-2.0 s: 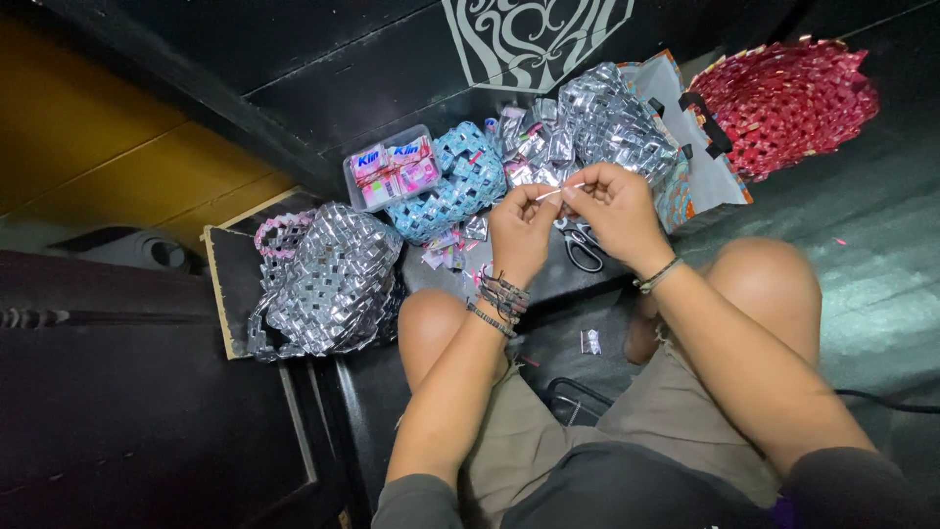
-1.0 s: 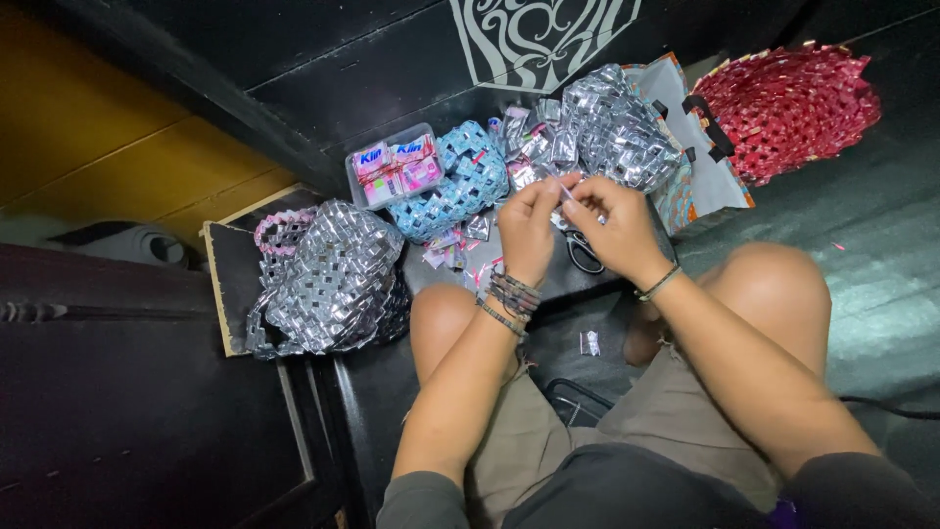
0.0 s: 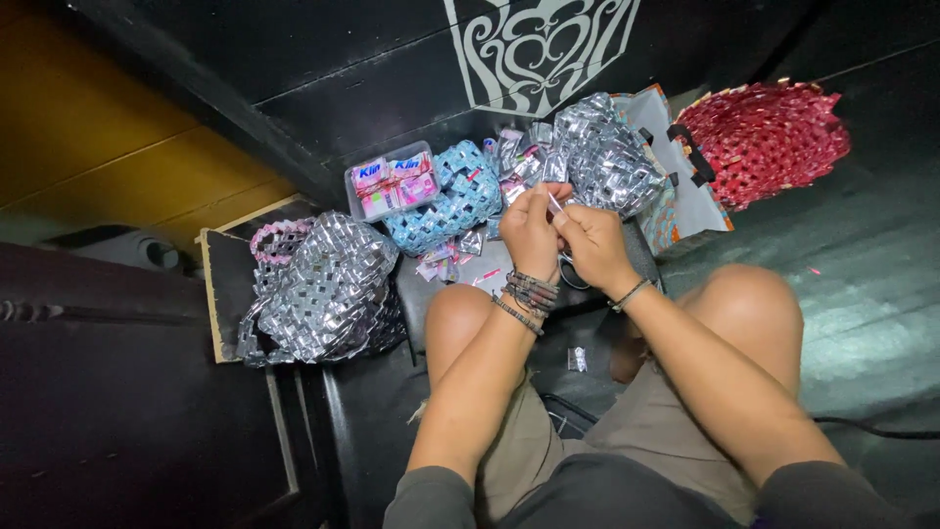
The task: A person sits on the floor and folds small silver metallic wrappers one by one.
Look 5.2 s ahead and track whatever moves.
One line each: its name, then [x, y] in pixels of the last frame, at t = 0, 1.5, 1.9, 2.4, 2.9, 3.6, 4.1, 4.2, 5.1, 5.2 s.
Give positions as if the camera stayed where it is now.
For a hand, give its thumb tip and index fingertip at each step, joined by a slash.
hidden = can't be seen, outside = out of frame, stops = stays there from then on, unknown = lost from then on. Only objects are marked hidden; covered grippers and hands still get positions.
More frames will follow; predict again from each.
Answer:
small silver wrapper: [555, 203] [571, 204] [571, 214] [572, 217] [573, 226] [564, 241] [558, 219] [559, 216] [558, 206] [558, 206]
left hand: [540, 190]/[559, 188] [563, 207]/[565, 197] [557, 217]/[565, 207] [559, 221]/[569, 211] [561, 226]/[573, 218] [558, 243]/[554, 248] [557, 227]/[557, 221] [559, 224]/[558, 218] [543, 207]/[545, 207] [530, 204]/[537, 206]
right hand: [558, 214]/[560, 246] [580, 220]/[581, 203] [582, 223]/[583, 213] [583, 225]/[579, 218] [583, 222]/[584, 223] [578, 248]/[584, 247] [572, 225]/[570, 203] [571, 223]/[567, 207] [577, 214]/[579, 208] [581, 210]/[586, 209]

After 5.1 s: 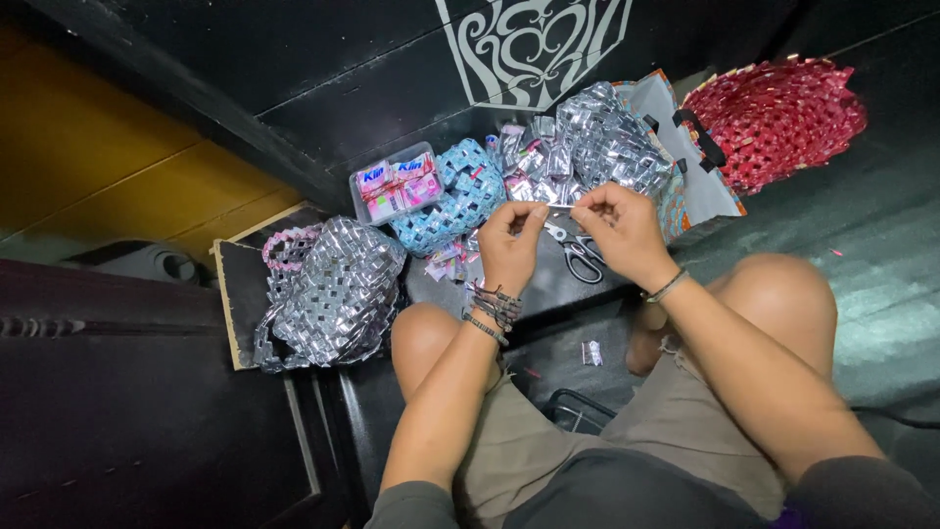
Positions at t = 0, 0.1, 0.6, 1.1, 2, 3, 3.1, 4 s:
small silver wrapper: [558, 206] [558, 206] [558, 213] [564, 209] [623, 177] hidden hidden hidden
small silver wrapper with pink print: hidden hidden hidden hidden hidden hidden [562, 215] [533, 191]
left hand: [542, 208]/[544, 208] [530, 205]/[536, 206] [547, 199]/[566, 200] [554, 196]/[579, 200] [509, 170]/[529, 170] [436, 180]/[451, 177] [434, 184]/[449, 179] [536, 203]/[512, 183]
right hand: [577, 213]/[579, 208] [581, 210]/[586, 209] [559, 225]/[571, 221] [563, 218]/[568, 253] [636, 151]/[632, 166] [575, 216]/[583, 211] [565, 221]/[573, 212] [567, 201]/[555, 195]

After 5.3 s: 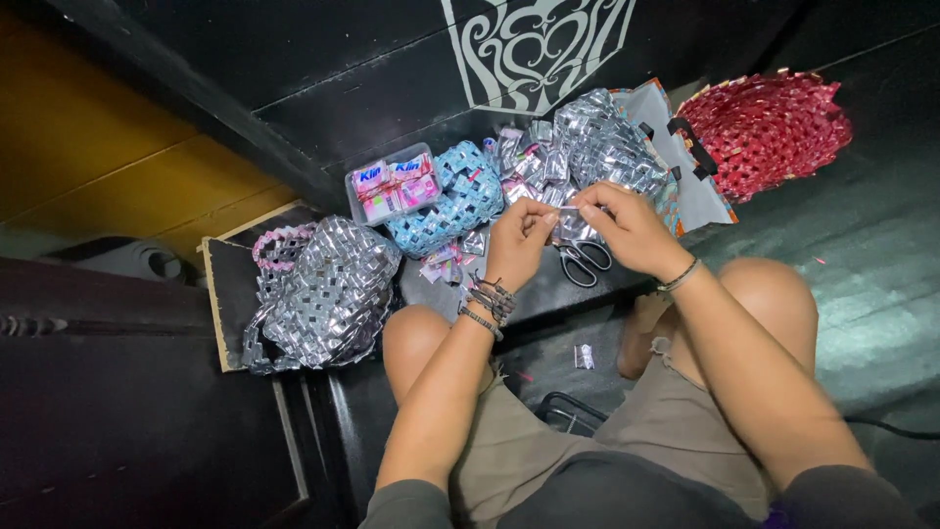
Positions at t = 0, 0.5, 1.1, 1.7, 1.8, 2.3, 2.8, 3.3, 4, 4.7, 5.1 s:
small silver wrapper with pink print: [568, 217] [569, 213] [571, 211] [567, 206] [569, 207] [570, 210] [566, 209] [569, 214] [577, 201] [573, 197] [577, 204]
left hand: [550, 216]/[552, 214] [573, 229]/[565, 209] [556, 211]/[558, 211] [551, 204]/[554, 208] [555, 209]/[553, 212] [563, 213]/[560, 215] [551, 204]/[552, 201] [555, 208]/[557, 204] stops
right hand: [585, 207]/[581, 215] [579, 209]/[575, 219] [583, 218]/[584, 213] [581, 215]/[574, 218] [591, 205]/[579, 212] [580, 214]/[582, 212] [580, 217]/[576, 219] [583, 217]/[584, 217] [583, 208]/[586, 189] stops

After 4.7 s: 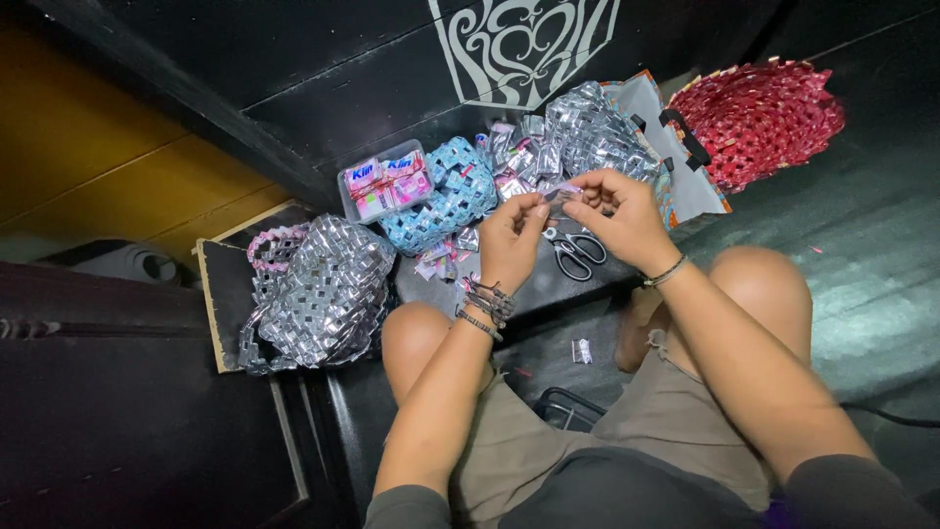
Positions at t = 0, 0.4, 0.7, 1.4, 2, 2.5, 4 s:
small silver wrapper with pink print: [558, 197] [563, 204] [570, 197] [564, 212] [551, 193] [559, 223] [560, 198]
left hand: [542, 207]/[546, 202] [544, 209]/[550, 202] [557, 208]/[554, 205] [557, 208]/[554, 202] [545, 210]/[542, 185] [543, 226]/[551, 223] [553, 208]/[545, 188]
right hand: [567, 209]/[573, 184] [568, 211]/[568, 182] [568, 213]/[571, 181] [570, 202]/[559, 184] [567, 205]/[560, 175] [570, 238]/[573, 232] [567, 210]/[569, 192]

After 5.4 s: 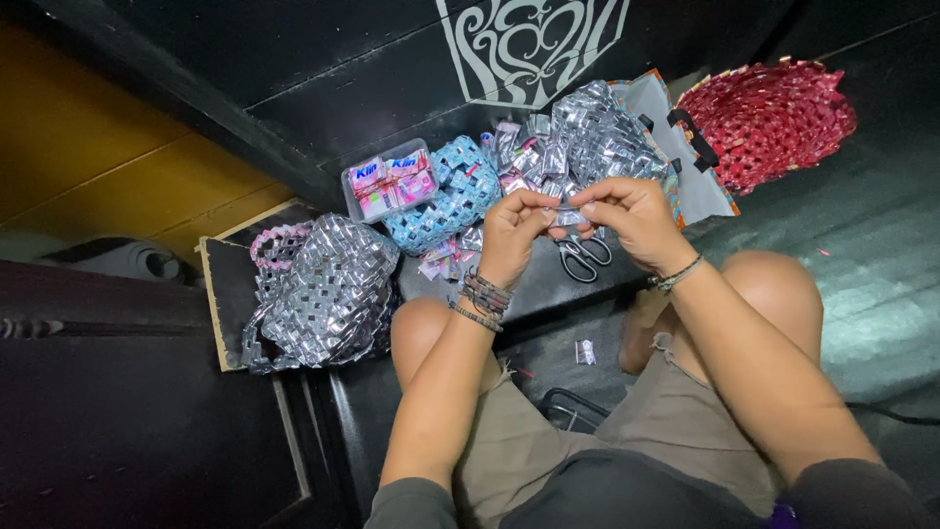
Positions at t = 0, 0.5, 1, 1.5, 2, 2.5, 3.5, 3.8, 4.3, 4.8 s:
small silver wrapper with pink print: [568, 215] [571, 221] [567, 205] [563, 201] [577, 201] [571, 201] [577, 197] [576, 199] [580, 200] [573, 209]
left hand: [549, 211]/[552, 200] [560, 209]/[561, 202] [563, 210]/[563, 197] [558, 205]/[559, 198] [563, 204]/[567, 203] [554, 196]/[571, 197] [563, 196]/[565, 200] [566, 200]/[569, 203] [565, 201]/[568, 203] [553, 199]/[563, 207]
right hand: [585, 208]/[578, 196] [583, 214]/[576, 210] [576, 208]/[573, 192] [574, 201]/[572, 195] [575, 200]/[576, 192] [583, 193]/[584, 193] [584, 193]/[583, 194] [585, 190]/[587, 198] [594, 180]/[589, 212] [578, 192]/[576, 212]

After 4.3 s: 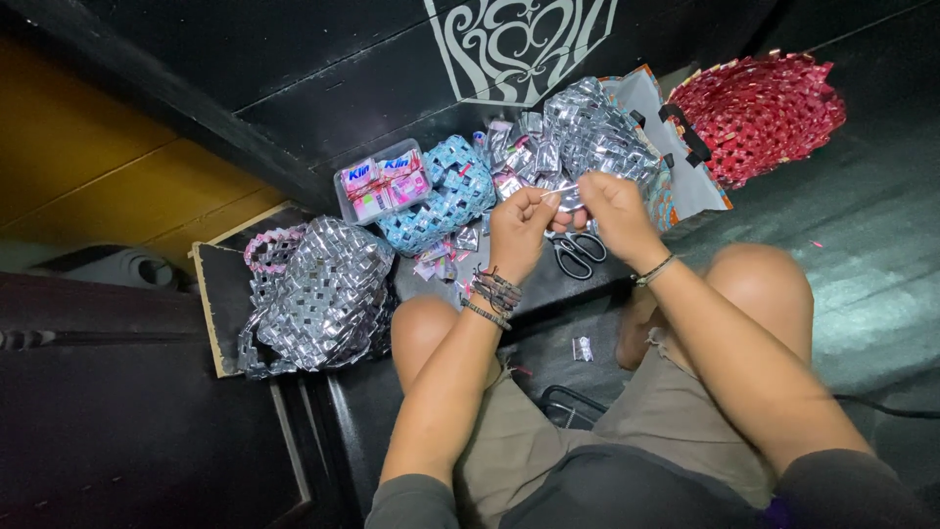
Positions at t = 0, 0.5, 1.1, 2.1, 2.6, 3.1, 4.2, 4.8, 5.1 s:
small silver wrapper with pink print: [568, 197] [561, 205] [564, 198] [555, 193] [547, 194] [558, 196] [572, 203] [561, 194] [558, 196]
left hand: [554, 198]/[557, 200] [541, 196]/[552, 204] [545, 191]/[555, 201] [543, 204]/[552, 198] [536, 198]/[552, 212] [533, 205]/[551, 199] [552, 198]/[553, 188] [536, 191]/[545, 171] [538, 197]/[555, 171]
right hand: [582, 176]/[577, 208] [566, 189]/[565, 209] [584, 176]/[569, 201] [576, 194]/[574, 157] [566, 191]/[559, 183] [575, 197]/[576, 203] [574, 198]/[568, 165] [579, 190]/[581, 155] [579, 194]/[570, 169]

